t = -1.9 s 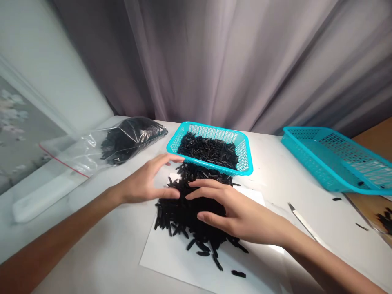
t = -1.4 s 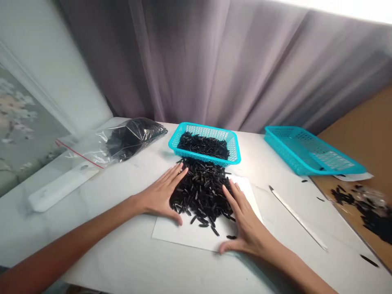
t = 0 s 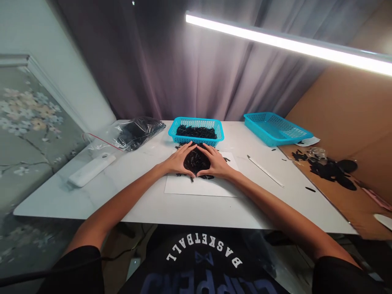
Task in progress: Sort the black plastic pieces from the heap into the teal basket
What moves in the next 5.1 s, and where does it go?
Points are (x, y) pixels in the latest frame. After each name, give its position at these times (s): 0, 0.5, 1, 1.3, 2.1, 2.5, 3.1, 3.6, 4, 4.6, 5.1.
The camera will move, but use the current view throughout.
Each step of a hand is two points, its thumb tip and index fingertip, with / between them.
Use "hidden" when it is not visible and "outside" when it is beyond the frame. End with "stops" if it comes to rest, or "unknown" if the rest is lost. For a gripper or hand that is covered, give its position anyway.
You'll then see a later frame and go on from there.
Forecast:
left hand: (194, 178)/(196, 145) (194, 159)/(195, 151) (194, 160)/(195, 149) (192, 173)/(195, 150) (201, 140)/(203, 138) (198, 136)/(197, 133) (198, 138)/(199, 134) (197, 138)/(200, 134) (198, 138)/(199, 133) (204, 143)/(205, 141) (202, 140)/(203, 139)
right hand: (197, 175)/(197, 147) (202, 158)/(201, 151) (205, 161)/(203, 151) (200, 168)/(195, 153) (201, 138)/(200, 139) (198, 137)/(197, 142) (200, 137)/(199, 143) (204, 140)/(201, 138) (202, 140)/(201, 139) (203, 131)/(203, 141) (199, 136)/(198, 140)

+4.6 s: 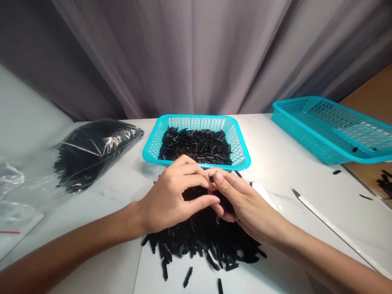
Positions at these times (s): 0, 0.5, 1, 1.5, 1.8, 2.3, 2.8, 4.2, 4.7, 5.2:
handful of black plastic pieces: (225, 203) hidden hidden hidden hidden hidden hidden hidden hidden (233, 194)
small black plastic piece: hidden hidden (209, 190) (205, 180) (206, 181) (207, 184) (211, 183) (208, 188) (208, 187) hidden
left hand: (214, 195)/(215, 191) (208, 188)/(211, 190) (208, 190)/(215, 184) (200, 183)/(201, 184) (200, 184)/(203, 179) (200, 186)/(203, 185) (201, 183)/(203, 181) (202, 188)/(203, 188) (202, 189)/(205, 188) (192, 171)/(199, 173)
right hand: (211, 170)/(212, 189) (201, 188)/(199, 186) (199, 197)/(200, 203) (204, 185)/(203, 195) (207, 181)/(205, 193) (213, 184)/(204, 182) (215, 185)/(209, 184) (208, 185)/(206, 192) (208, 187)/(208, 196) (209, 181)/(208, 185)

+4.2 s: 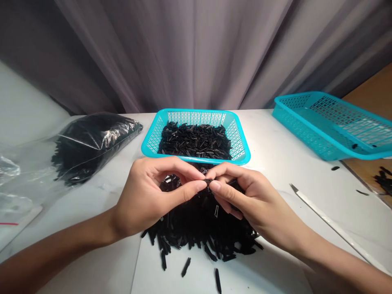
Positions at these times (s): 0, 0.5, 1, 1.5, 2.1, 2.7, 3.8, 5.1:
handful of black plastic pieces: hidden hidden (233, 187) (225, 199) (233, 199) (235, 186) (243, 188) (246, 198)
small black plastic piece: hidden hidden hidden hidden (200, 178) (203, 181) (207, 183) (206, 190)
left hand: (202, 181)/(203, 181) (202, 182)/(205, 181) (192, 165)/(199, 167) (224, 210)/(220, 198) (196, 182)/(199, 179) (197, 179)/(201, 178) (200, 183)/(202, 183) (199, 192)/(201, 197)
right hand: (208, 178)/(206, 186) (207, 180)/(207, 189) (208, 175)/(207, 178) (208, 168)/(213, 191) (208, 171)/(206, 185) (207, 183)/(206, 188) (207, 184)/(207, 181) (216, 190)/(213, 195)

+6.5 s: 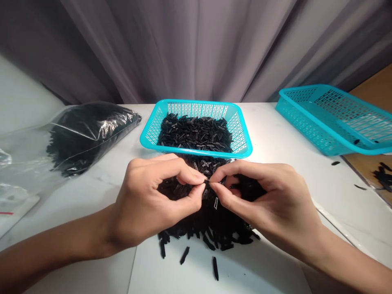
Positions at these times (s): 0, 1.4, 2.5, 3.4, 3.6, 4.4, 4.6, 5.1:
handful of black plastic pieces: (247, 189) (247, 197) (251, 187) (253, 182) (253, 182) (226, 199) (230, 194) (235, 176)
small black plastic piece: (206, 181) (204, 181) (199, 174) (209, 172) (210, 172) hidden hidden hidden
left hand: (199, 184)/(199, 189) (202, 182)/(203, 185) (200, 176)/(196, 179) (202, 172)/(201, 170) (202, 174)/(200, 173) (214, 188)/(215, 190) (205, 175)/(206, 176) (203, 170)/(204, 169)
right hand: (218, 184)/(215, 190) (224, 185)/(216, 194) (213, 184)/(218, 189) (219, 172)/(215, 178) (219, 173)/(215, 180) (209, 164)/(214, 198) (205, 165)/(211, 186) (206, 172)/(202, 173)

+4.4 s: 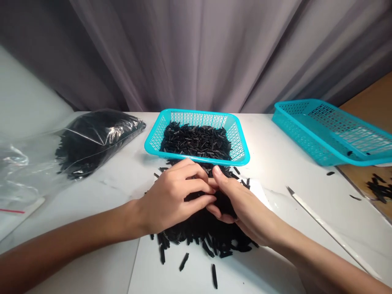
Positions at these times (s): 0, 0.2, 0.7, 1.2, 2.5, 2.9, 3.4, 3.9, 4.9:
handful of black plastic pieces: (225, 203) (228, 198) (233, 181) (235, 182) (234, 192) (226, 199) (234, 183) (234, 183) (229, 195)
left hand: (213, 193)/(215, 195) (205, 180)/(207, 181) (203, 175)/(204, 174) (204, 176)/(203, 174) (185, 149)/(186, 128) (207, 186)/(212, 186) (201, 174)/(204, 172) (200, 174)/(202, 174) (198, 167)/(199, 153)
right hand: (209, 170)/(214, 202) (206, 171)/(211, 191) (206, 177)/(202, 178) (209, 174)/(202, 179) (215, 162)/(202, 175) (209, 168)/(217, 200) (208, 175)/(207, 183) (207, 176)/(205, 182) (217, 160)/(196, 178)

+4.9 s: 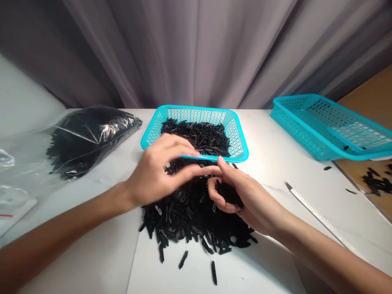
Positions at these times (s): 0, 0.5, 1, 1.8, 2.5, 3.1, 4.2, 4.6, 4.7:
handful of black plastic pieces: (228, 193) (224, 197) hidden hidden hidden (242, 200) (237, 204) stops
left hand: (196, 165)/(197, 151) (210, 189)/(213, 191) (199, 169)/(201, 174) (199, 171)/(200, 176) (200, 172)/(202, 178) (203, 174)/(206, 184) (203, 176)/(201, 182) (203, 178)/(202, 192) (203, 178)/(202, 193)
right hand: (216, 157)/(195, 175) (210, 163)/(206, 191) (205, 173)/(202, 182) (211, 169)/(202, 183) (209, 172)/(203, 184) (211, 171)/(206, 187) (205, 174)/(206, 180) (203, 179)/(207, 181) (204, 180)/(207, 181)

